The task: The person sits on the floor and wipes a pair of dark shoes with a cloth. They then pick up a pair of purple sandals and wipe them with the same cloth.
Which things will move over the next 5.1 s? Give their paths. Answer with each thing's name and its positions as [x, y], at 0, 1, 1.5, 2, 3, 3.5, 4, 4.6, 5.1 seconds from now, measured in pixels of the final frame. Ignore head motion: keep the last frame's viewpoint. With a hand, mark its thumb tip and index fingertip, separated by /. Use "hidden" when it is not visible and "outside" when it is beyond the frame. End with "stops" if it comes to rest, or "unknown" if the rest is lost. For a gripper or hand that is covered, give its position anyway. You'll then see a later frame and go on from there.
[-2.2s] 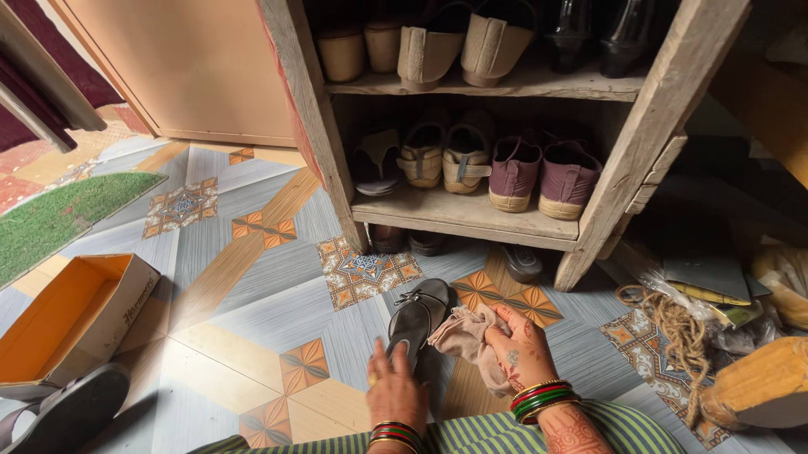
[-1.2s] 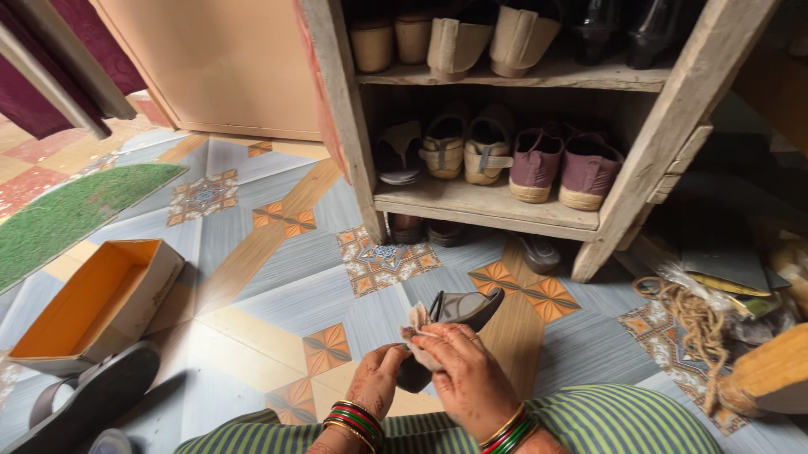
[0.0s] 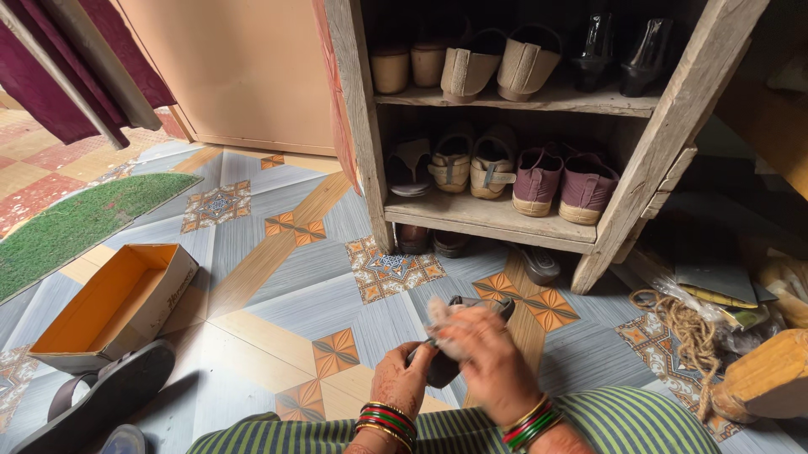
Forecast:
pinkish beige cloth: [444, 325] [482, 312] [507, 319] [463, 353] [503, 334] [443, 326] [463, 342] [465, 337] [460, 343]
dark sandal with bow: [460, 335] [453, 335] [444, 333] [444, 337] [447, 338] [451, 339] [447, 345] [443, 347] [447, 341]
left hand: [430, 344]/[423, 349] [432, 341]/[427, 343] [431, 381]/[412, 339] [429, 404]/[412, 351] [425, 400]/[411, 349] [430, 348]/[426, 322] [470, 363]/[460, 343] [465, 356]/[459, 346] [458, 364]/[450, 358]
right hand: [470, 356]/[449, 325] [499, 329]/[491, 306] [519, 312]/[524, 294] [462, 360]/[465, 331] [517, 324]/[511, 305] [494, 321]/[488, 312] [485, 361]/[466, 329] [490, 350]/[475, 329] [486, 344]/[474, 333]

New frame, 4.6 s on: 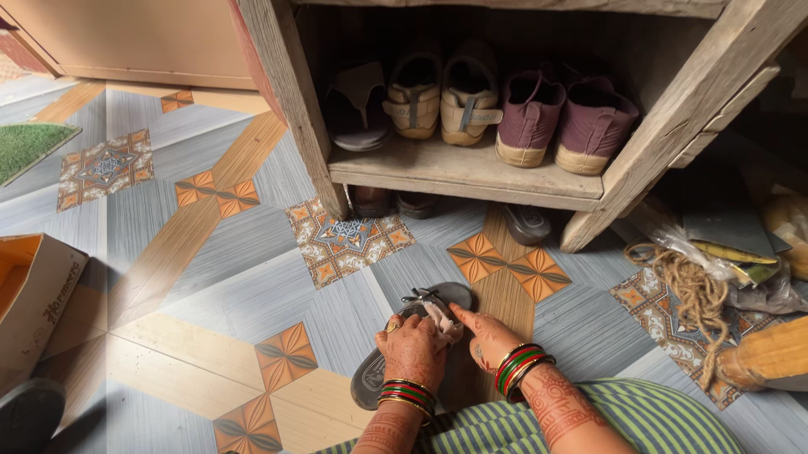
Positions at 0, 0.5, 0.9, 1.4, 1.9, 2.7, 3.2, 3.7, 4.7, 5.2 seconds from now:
pinkish beige cloth: [441, 322] [436, 335] [398, 340] [438, 327] [440, 333] [389, 384] [355, 314] [339, 296] [372, 307] [391, 302]
dark sandal with bow: [414, 337] [419, 330] [416, 337] [414, 342] [418, 337] [408, 339] [412, 349] [431, 299] [450, 278] [471, 235]
left hand: [441, 347]/[434, 333] [434, 363]/[424, 354] [410, 362]/[389, 355] [444, 352]/[432, 337] [436, 352]/[433, 344] [389, 398]/[378, 381] [364, 330]/[340, 325] [357, 319]/[334, 311] [380, 333]/[360, 319] [396, 332]/[378, 315]
right hand: [470, 332]/[450, 305] [465, 324]/[449, 308] [462, 317]/[447, 308] [469, 342]/[444, 304] [471, 351]/[445, 308] [466, 347]/[444, 307] [426, 354]/[448, 333] [456, 315]/[459, 291] [453, 340]/[482, 279] [470, 268]/[490, 236]

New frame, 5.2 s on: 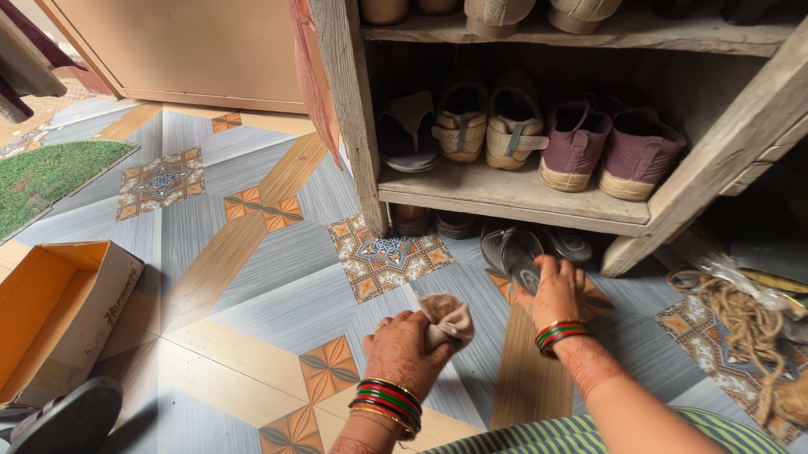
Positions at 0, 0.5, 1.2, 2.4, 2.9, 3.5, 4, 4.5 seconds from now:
pinkish beige cloth: [446, 322] [462, 321] [463, 325] [436, 293] [415, 292] [417, 295] [430, 319] [409, 344]
dark sandal with bow: [516, 257] [510, 263] [519, 254] [528, 236] [523, 238] [516, 232] stops
left hand: [451, 351]/[432, 333] [462, 350]/[445, 336] [467, 353]/[447, 340] [440, 302]/[422, 293] [395, 286]/[402, 282] [401, 288]/[405, 281] [434, 317]/[418, 289] [316, 303]/[299, 292]
right hand: [515, 291]/[537, 259] [511, 294]/[531, 254] [520, 304]/[518, 252] [524, 286]/[526, 256] [515, 302]/[521, 244] [524, 281]/[525, 232] [452, 307]/[437, 289] [441, 320]/[422, 308]

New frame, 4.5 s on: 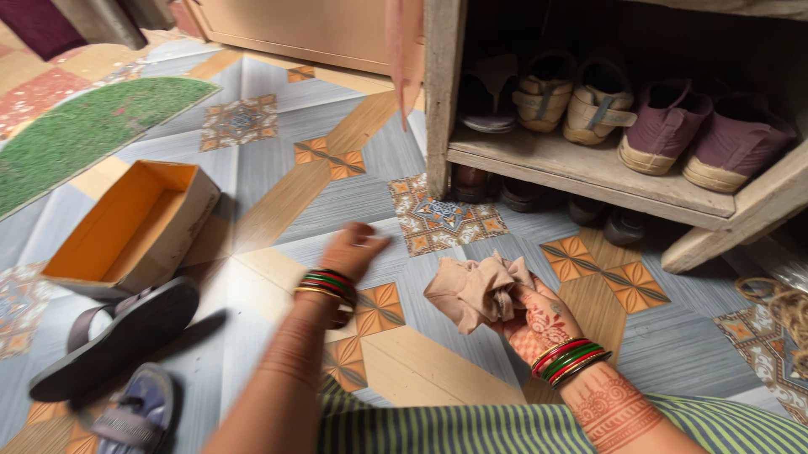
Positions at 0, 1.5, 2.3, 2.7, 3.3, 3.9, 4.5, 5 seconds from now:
pinkish beige cloth: [475, 290] [191, 359] [255, 326] [446, 266] [562, 304] [577, 272] [534, 280] [525, 290]
purple sandal with dark sole: [116, 338] [111, 345] [148, 333] [297, 263] [317, 261] stops
purple sandal with blue footbed: [136, 414] [136, 414] [208, 387] [360, 312] [442, 298] [491, 296] [485, 300] [484, 300]
left hand: [389, 243]/[372, 233] [157, 355]/[111, 300] [191, 343]/[143, 315] [335, 253]/[306, 227] [419, 279]/[409, 271] [445, 330]/[439, 280] [447, 331]/[434, 277] [440, 318]/[439, 285]
right hand: [510, 272]/[492, 260] [193, 342]/[204, 311] [282, 301]/[280, 286] [475, 251]/[470, 243] [597, 293]/[591, 269] [593, 258]/[604, 245] [531, 305]/[530, 284] [527, 318]/[525, 283]

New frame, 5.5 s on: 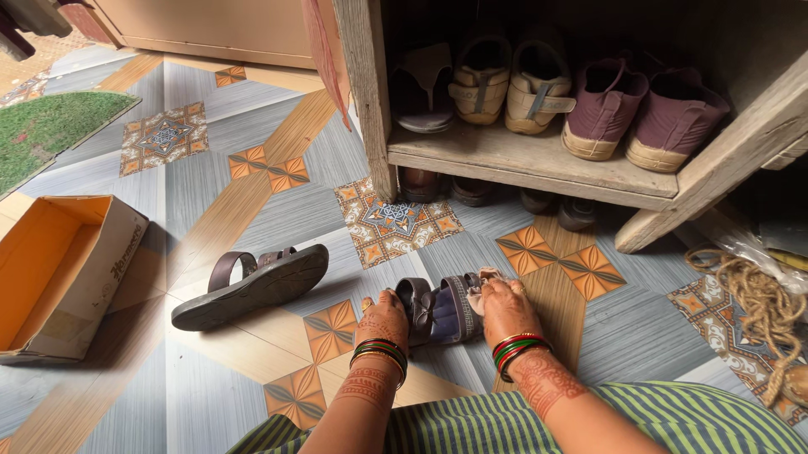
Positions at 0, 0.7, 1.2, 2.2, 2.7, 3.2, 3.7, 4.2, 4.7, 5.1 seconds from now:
pinkish beige cloth: [484, 290] [484, 289] [488, 315] [491, 292] [443, 289] [456, 304] [463, 317] [462, 310] [483, 344] [525, 318]
purple sandal with blue footbed: [437, 310] [440, 310] [441, 312] [442, 304] [437, 299] [438, 302] [436, 307] [438, 303] [441, 301] [452, 302]
left hand: [402, 351]/[389, 302] [408, 354]/[391, 301] [400, 352]/[389, 304] [412, 349]/[392, 300] [396, 337]/[392, 302] [405, 351]/[389, 297] [401, 352]/[389, 302] [400, 338]/[392, 304] [406, 345]/[390, 291] [433, 290]/[416, 287]
right hand: [495, 306]/[485, 287] [495, 307]/[483, 275] [481, 335]/[488, 310] [495, 316]/[480, 288] [450, 322]/[440, 280] [457, 330]/[446, 295] [474, 327]/[462, 306] [461, 327]/[449, 298] [491, 347]/[480, 328] [527, 319]/[527, 290]

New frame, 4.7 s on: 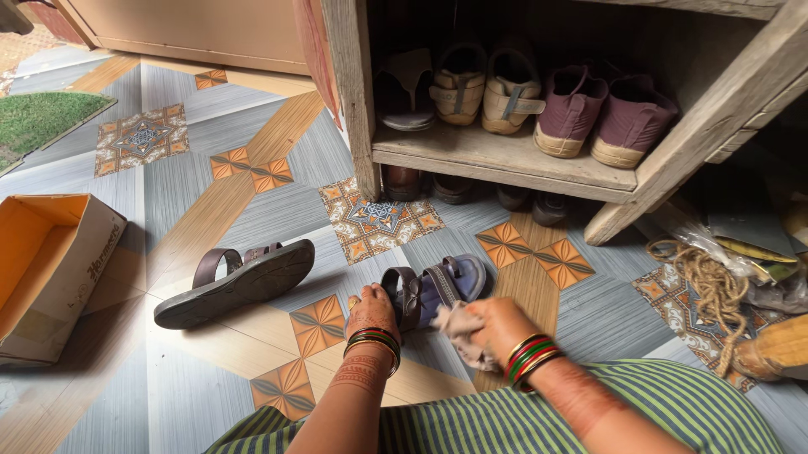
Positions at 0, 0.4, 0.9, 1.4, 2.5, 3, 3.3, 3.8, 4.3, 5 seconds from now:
pinkish beige cloth: [463, 332] [500, 304] [496, 277] [481, 288] [494, 269] [491, 283] [493, 258] [437, 308] [442, 288] [488, 288]
purple sandal with blue footbed: [423, 294] [433, 295] [441, 328] [450, 330] [446, 316] [410, 340] [452, 317] [442, 306] [434, 296] [421, 313]
left hand: [391, 336]/[374, 286] [416, 284]/[399, 283] [442, 286]/[441, 282] [460, 290]/[465, 290] [411, 239]/[424, 275] [419, 314]/[396, 290] [429, 292]/[425, 294] [410, 300]/[408, 298] [423, 296]/[422, 298] [417, 305]/[384, 275]
right hand: [470, 334]/[460, 318] [502, 304]/[501, 279] [499, 287]/[486, 272] [474, 278]/[462, 290] [500, 264]/[509, 241] [510, 260]/[503, 249] [505, 249]/[500, 233] [459, 327]/[438, 305] [460, 313]/[451, 287] [497, 288]/[493, 271]

